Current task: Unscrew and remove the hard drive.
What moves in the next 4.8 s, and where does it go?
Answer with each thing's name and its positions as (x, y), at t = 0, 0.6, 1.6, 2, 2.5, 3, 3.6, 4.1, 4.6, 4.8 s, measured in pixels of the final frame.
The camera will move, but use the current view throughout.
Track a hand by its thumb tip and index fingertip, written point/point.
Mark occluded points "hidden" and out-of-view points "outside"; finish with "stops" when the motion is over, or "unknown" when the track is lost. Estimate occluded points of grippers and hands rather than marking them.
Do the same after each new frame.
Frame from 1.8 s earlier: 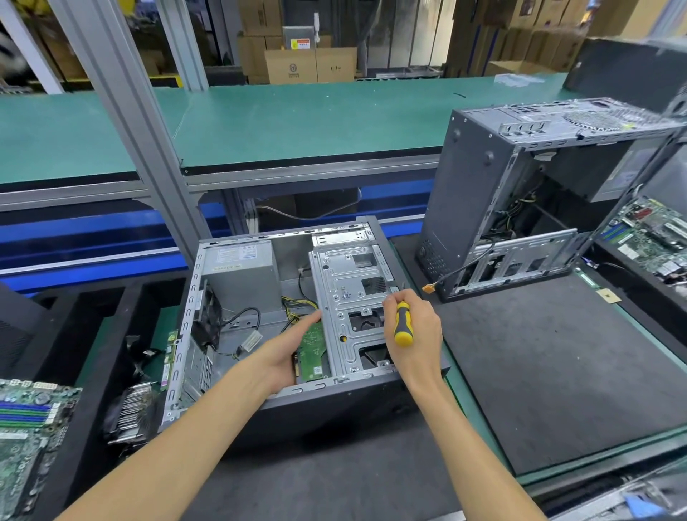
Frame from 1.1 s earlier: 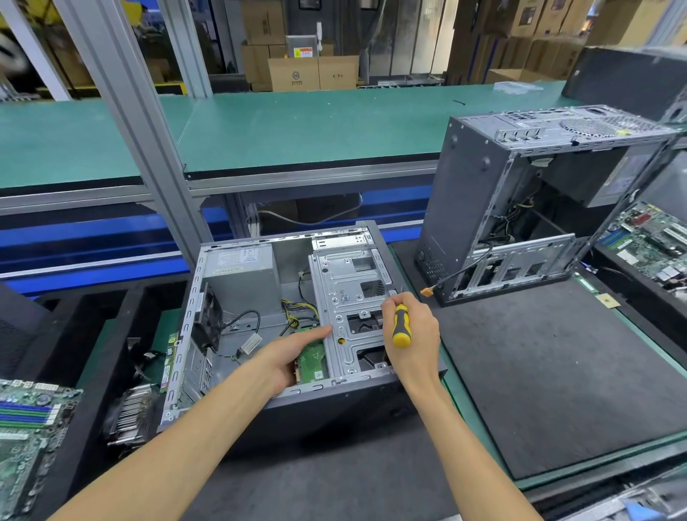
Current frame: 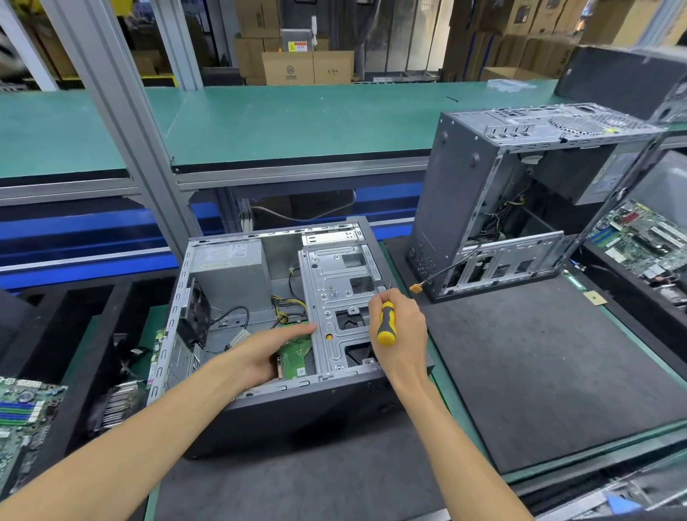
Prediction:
hard drive with green circuit board: (304, 353) (302, 352) (304, 350) (263, 333) (223, 342) (15, 352) outside (58, 346) (70, 351) (67, 350)
yellow and black screwdriver: (386, 317) (387, 318) (384, 319) (383, 318) (375, 322) (154, 315) (51, 336) (92, 352) (88, 360) (91, 355)
left hand: (320, 332)/(317, 338) (317, 341)/(322, 343) (312, 342)/(321, 343) (250, 327)/(258, 328) (203, 334)/(218, 334) (6, 333)/(39, 332) outside (59, 327)/(30, 327) (68, 341)/(49, 332) (60, 343)/(42, 328)
right hand: (381, 305)/(373, 315) (379, 302)/(376, 315) (385, 321)/(373, 318) (382, 321)/(370, 318) (358, 302)/(353, 307) (106, 304)/(127, 316) (24, 325)/(36, 336) (78, 344)/(78, 352) (76, 357)/(69, 357) (77, 344)/(76, 348)

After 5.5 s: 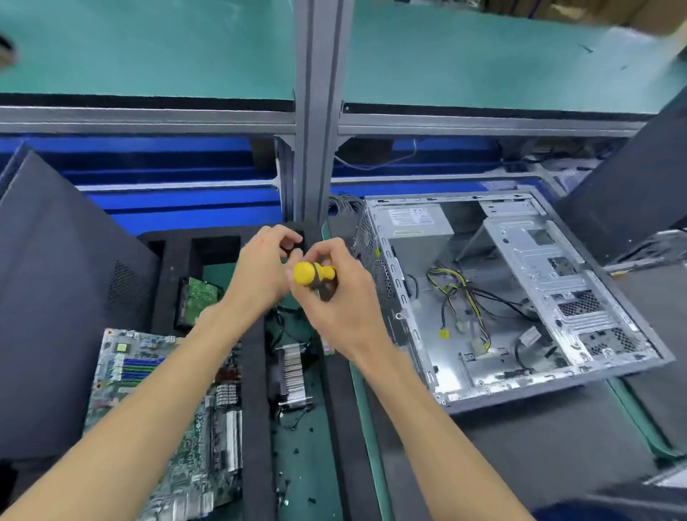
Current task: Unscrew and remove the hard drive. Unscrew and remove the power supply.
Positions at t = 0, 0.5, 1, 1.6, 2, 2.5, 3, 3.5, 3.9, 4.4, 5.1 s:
yellow and black screwdriver: (316, 273) (500, 322) (601, 455) (520, 452) (530, 450) stops
left hand: (297, 255)/(299, 240) (462, 280)/(470, 282) (569, 387)/(591, 390) (550, 418)/(577, 424) (577, 388)/(598, 393) (556, 289)/(559, 274) (545, 268)/(548, 268) (546, 266)/(551, 272) (543, 263)/(546, 262) (558, 263)/(555, 260) (587, 254)/(589, 259)
right hand: (288, 274)/(306, 265) (525, 342)/(516, 329) (625, 480)/(617, 458) (540, 468)/(531, 448) (600, 447)/(596, 445) (657, 307)/(643, 303) (625, 268)/(594, 262) (608, 258)/(581, 253) (613, 259)/(583, 252) (612, 260)/(585, 252) (644, 246)/(594, 242)

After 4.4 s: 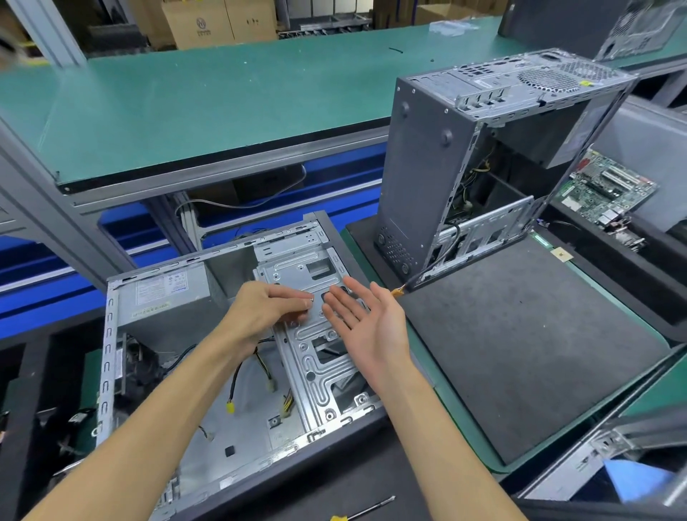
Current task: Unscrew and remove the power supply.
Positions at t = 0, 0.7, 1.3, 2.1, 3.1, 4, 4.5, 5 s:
small silver screws: hidden (334, 302) (203, 362) outside hidden hidden hidden hidden
left hand: (309, 305)/(310, 301) (326, 291)/(342, 291) (306, 298)/(290, 316) outside outside (180, 422)/(198, 418) (226, 389)/(244, 382) (248, 500)/(276, 502)
right hand: (366, 286)/(339, 284) (338, 283)/(311, 283) (314, 278)/(278, 278) outside outside (249, 426)/(197, 450) (320, 348)/(290, 356) (359, 446)/(333, 462)

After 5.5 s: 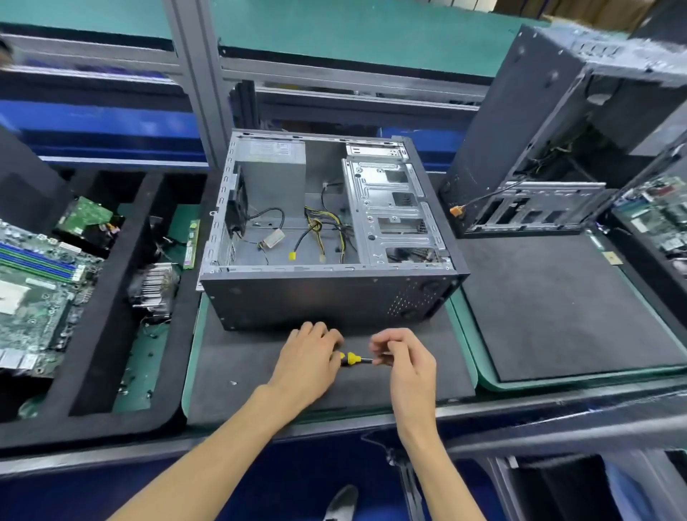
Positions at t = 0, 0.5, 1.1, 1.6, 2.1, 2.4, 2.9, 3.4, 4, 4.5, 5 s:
yellow and black screwdriver: (350, 359) (360, 323) (351, 199) (372, 177) (378, 187) (400, 185) (410, 194) (424, 175) (418, 206) (387, 231) (407, 198)
left hand: (340, 347)/(343, 335) (353, 330)/(344, 322) (342, 212)/(341, 212) (301, 189)/(307, 188) (310, 215)/(317, 216) (278, 189)/(280, 175) (242, 190)/(228, 183) (248, 198)/(232, 188) (284, 140)/(267, 112) (271, 144)/(255, 141) (239, 173)/(212, 164)
right hand: (392, 350)/(372, 345) (411, 285)/(391, 280) (353, 203)/(344, 212) (372, 180)/(366, 186) (384, 194)/(374, 190) (392, 186)/(390, 201) (406, 198)/(412, 210) (421, 179)/(421, 197) (411, 208)/(413, 219) (372, 226)/(364, 234) (400, 196)/(388, 215)

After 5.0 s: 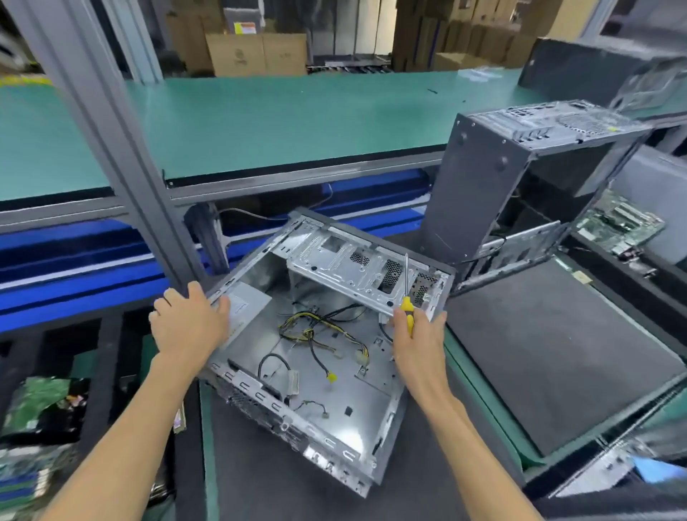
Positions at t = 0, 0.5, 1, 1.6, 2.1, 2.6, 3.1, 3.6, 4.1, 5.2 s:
yellow and black screwdriver: (408, 306) (383, 262) (386, 270) (399, 322) (397, 285) (408, 265) (369, 338) (366, 325) (386, 294) (424, 293)
open desktop computer case: (324, 344) (314, 333) (308, 328) (298, 338) (301, 337) (306, 336) (307, 334) (296, 335) (300, 334) (320, 325)
left hand: (218, 309)/(185, 310) (203, 349)/(165, 367) (210, 330)/(197, 357) (211, 315)/(207, 317) (202, 350)/(198, 354) (230, 363)/(189, 362) (255, 340)/(259, 364) (249, 337)/(235, 383) (269, 355)/(273, 401) (278, 334)/(277, 349)
right hand: (401, 308)/(394, 330) (378, 267)/(377, 287) (379, 275)/(389, 298) (392, 330)/(394, 339) (393, 292)/(396, 293) (404, 272)/(406, 277) (363, 346)/(362, 364) (359, 332)/(348, 348) (382, 300)/(370, 320) (401, 316)/(414, 319)

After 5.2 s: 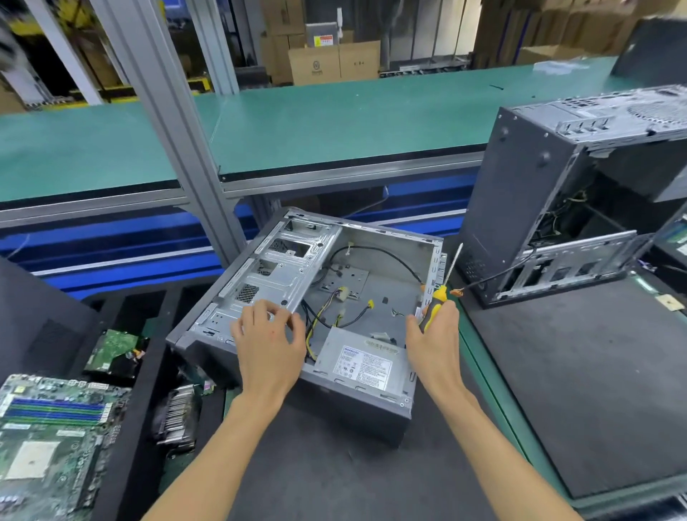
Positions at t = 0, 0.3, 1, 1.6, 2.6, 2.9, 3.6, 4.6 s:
yellow and black screwdriver: (440, 294) (418, 285) (405, 291) (415, 305) (388, 352) (395, 361) (412, 411) (341, 493)
open desktop computer case: (331, 314) (324, 313) (325, 307) (337, 312) (344, 339) (350, 345) (352, 347) (356, 349)
left hand: (288, 316)/(288, 330) (285, 314)/(290, 323) (283, 293)/(283, 314) (334, 337)/(333, 333) (289, 368)/(291, 355) (296, 392)/(297, 365) (271, 378)/(280, 355) (310, 417)/(319, 386)
right hand: (413, 315)/(426, 320) (408, 309)/(406, 285) (397, 312)/(402, 321) (400, 326)/(404, 339) (376, 377)/(376, 384) (390, 386)/(393, 395) (399, 422)/(403, 446) (344, 497)/(327, 519)

